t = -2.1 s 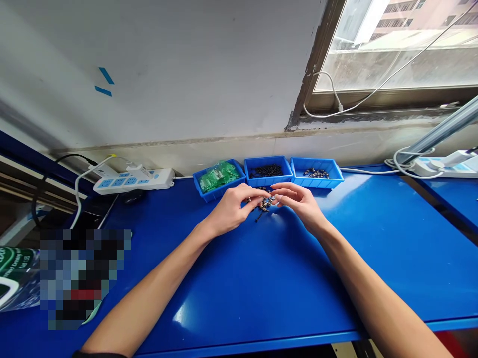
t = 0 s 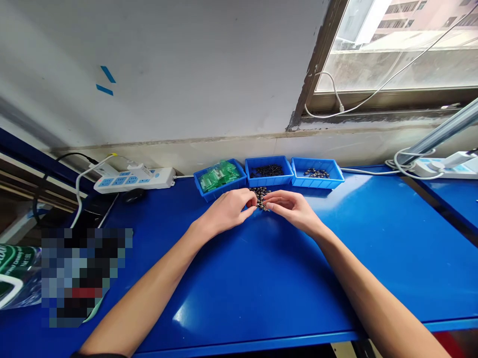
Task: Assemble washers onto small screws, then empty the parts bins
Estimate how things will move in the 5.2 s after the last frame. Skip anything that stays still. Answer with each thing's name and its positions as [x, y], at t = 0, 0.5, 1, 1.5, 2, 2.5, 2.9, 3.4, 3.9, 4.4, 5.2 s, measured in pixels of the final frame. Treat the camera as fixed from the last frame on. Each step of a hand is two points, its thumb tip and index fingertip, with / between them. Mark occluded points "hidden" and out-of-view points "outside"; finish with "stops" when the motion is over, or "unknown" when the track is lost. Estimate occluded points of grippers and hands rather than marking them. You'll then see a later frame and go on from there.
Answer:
pile of small screws: [260, 196] [260, 196] [262, 200] [261, 205] [255, 207] [259, 208] stops
small screw with washer: hidden hidden hidden hidden hidden hidden [247, 207] [259, 201] [275, 191] hidden hidden
small screw with washer: hidden hidden hidden hidden hidden hidden hidden hidden hidden [247, 213] [257, 206]
left hand: [255, 207]/[254, 211] [253, 206]/[257, 200] [251, 204]/[257, 198] [246, 201]/[258, 195] [243, 199]/[252, 199] [246, 225]/[250, 204] [243, 212]/[253, 204] [263, 199]/[256, 194] [259, 208]/[254, 208] [243, 217]/[243, 219] [261, 210]/[251, 203]
right hand: [264, 206]/[263, 201] [266, 205]/[265, 201] [273, 199]/[266, 187] [267, 201]/[255, 191] [259, 206]/[251, 192] [273, 198]/[264, 194] [279, 196]/[270, 193] [260, 210]/[263, 202] [275, 190]/[277, 190] [286, 183]/[287, 176] [260, 213]/[257, 207]

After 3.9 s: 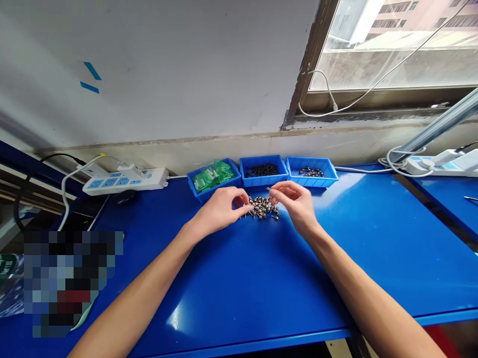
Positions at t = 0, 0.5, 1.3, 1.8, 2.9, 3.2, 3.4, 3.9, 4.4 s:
small screw with washer: hidden [242, 213] [251, 206] [279, 184] hidden hidden hidden hidden hidden
small screw with washer: hidden hidden hidden [245, 206] [250, 195] [256, 200] [256, 201] hidden hidden
left hand: [254, 208]/[249, 208] [238, 217]/[238, 219] [255, 210]/[245, 203] [245, 208]/[246, 209] [248, 196]/[253, 194] [254, 199]/[255, 193] [256, 199]/[255, 186] [246, 201]/[254, 200] [240, 204]/[247, 207]
right hand: [269, 190]/[271, 189] [280, 182]/[281, 175] [254, 213]/[251, 207] [279, 183]/[282, 176] [254, 206]/[260, 204] [254, 206]/[257, 199] [256, 206]/[256, 201] [282, 181]/[284, 171] [277, 185]/[278, 174]

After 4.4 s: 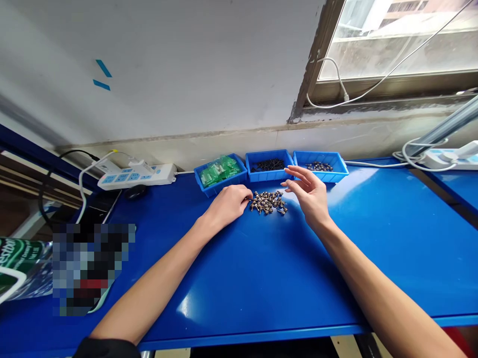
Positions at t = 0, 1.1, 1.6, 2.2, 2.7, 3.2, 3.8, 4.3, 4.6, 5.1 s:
small screw with washer: [249, 200] [262, 195] [265, 196] hidden hidden hidden hidden hidden hidden hidden
small screw with washer: hidden hidden hidden [251, 203] [263, 196] [266, 197] hidden hidden hidden hidden
small screw with washer: hidden hidden hidden hidden hidden hidden hidden [252, 200] [259, 194] [264, 192]
left hand: [246, 200]/[253, 202] [264, 195]/[261, 190] [265, 198]/[263, 190] [245, 203]/[250, 206] [264, 200]/[255, 192] [267, 201]/[257, 191] [251, 204]/[257, 206] [245, 201]/[256, 202] [257, 196]/[262, 197] [265, 197]/[260, 193]
right hand: [284, 179]/[285, 169] [264, 201]/[262, 196] [267, 198]/[266, 198] [288, 176]/[290, 163] [266, 197]/[262, 193] [269, 195]/[266, 198] [296, 174]/[295, 162] [290, 175]/[289, 168] [270, 189]/[268, 188] [264, 198]/[262, 189]

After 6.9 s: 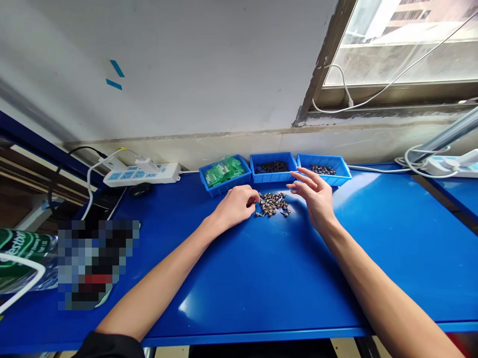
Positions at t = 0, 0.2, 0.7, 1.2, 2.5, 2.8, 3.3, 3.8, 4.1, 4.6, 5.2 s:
small screw with washer: [256, 204] [260, 202] [269, 197] [271, 202] hidden hidden hidden hidden hidden hidden hidden
small screw with washer: hidden hidden hidden hidden [260, 203] [267, 198] [272, 199] [279, 188] hidden hidden hidden
left hand: [250, 204]/[260, 206] [255, 201]/[263, 203] [278, 201]/[262, 190] [277, 205]/[266, 192] [257, 203]/[259, 204] [272, 202]/[262, 197] [281, 203]/[263, 196] [267, 197]/[268, 195] [256, 201]/[264, 202] [258, 201]/[266, 199] [266, 198]/[267, 195]
right hand: [292, 181]/[294, 169] [289, 182]/[289, 173] [268, 204]/[267, 199] [270, 207]/[265, 199] [298, 181]/[299, 169] [276, 197]/[273, 192] [273, 205]/[271, 199] [283, 190]/[281, 188] [304, 178]/[304, 164] [297, 181]/[296, 168] [283, 188]/[279, 183]

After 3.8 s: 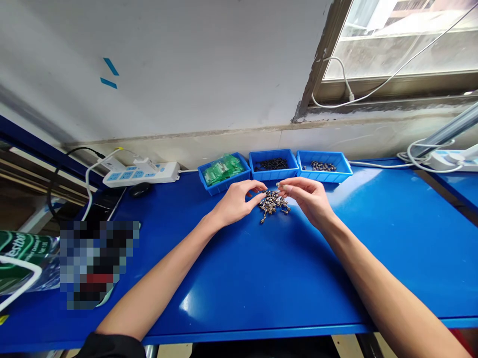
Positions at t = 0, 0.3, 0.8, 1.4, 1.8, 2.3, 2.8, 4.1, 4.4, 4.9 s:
left hand: [266, 195]/[268, 193] [256, 199]/[264, 200] [258, 199]/[265, 197] [265, 196]/[267, 193] [271, 195]/[266, 181] [274, 199]/[270, 184] [261, 201]/[270, 200] [275, 197]/[269, 189] [272, 194]/[270, 188] [259, 200]/[266, 200]
right hand: [282, 187]/[281, 185] [304, 175]/[304, 160] [296, 178]/[295, 165] [282, 185]/[279, 180] [270, 200]/[267, 192] [272, 201]/[269, 197] [300, 176]/[303, 162] [272, 199]/[269, 195] [273, 199]/[271, 195] [298, 178]/[295, 168]

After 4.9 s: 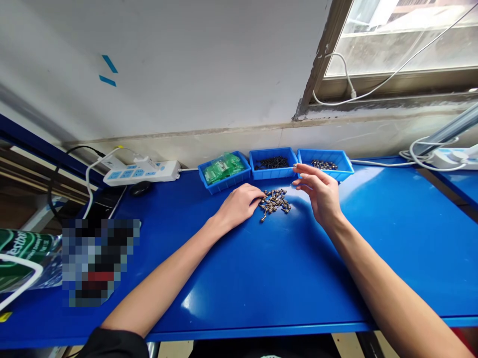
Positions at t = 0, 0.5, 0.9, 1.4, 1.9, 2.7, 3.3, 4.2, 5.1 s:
small screw with washer: hidden [261, 195] [269, 190] [273, 191] hidden hidden hidden hidden hidden
small screw with washer: hidden hidden hidden hidden hidden [263, 201] [267, 191] [273, 192] hidden
left hand: [260, 199]/[267, 199] [259, 195]/[266, 195] [269, 196]/[270, 184] [270, 195]/[272, 188] [261, 198]/[268, 200] [258, 200]/[265, 200] [276, 193]/[264, 188] [273, 187]/[266, 189] [263, 197]/[269, 195]
right hand: [299, 176]/[296, 167] [295, 176]/[295, 167] [273, 194]/[269, 190] [276, 190]/[275, 193] [303, 173]/[300, 164] [297, 174]/[298, 164] [277, 188]/[276, 183] [275, 195]/[274, 191] [291, 181]/[287, 177]

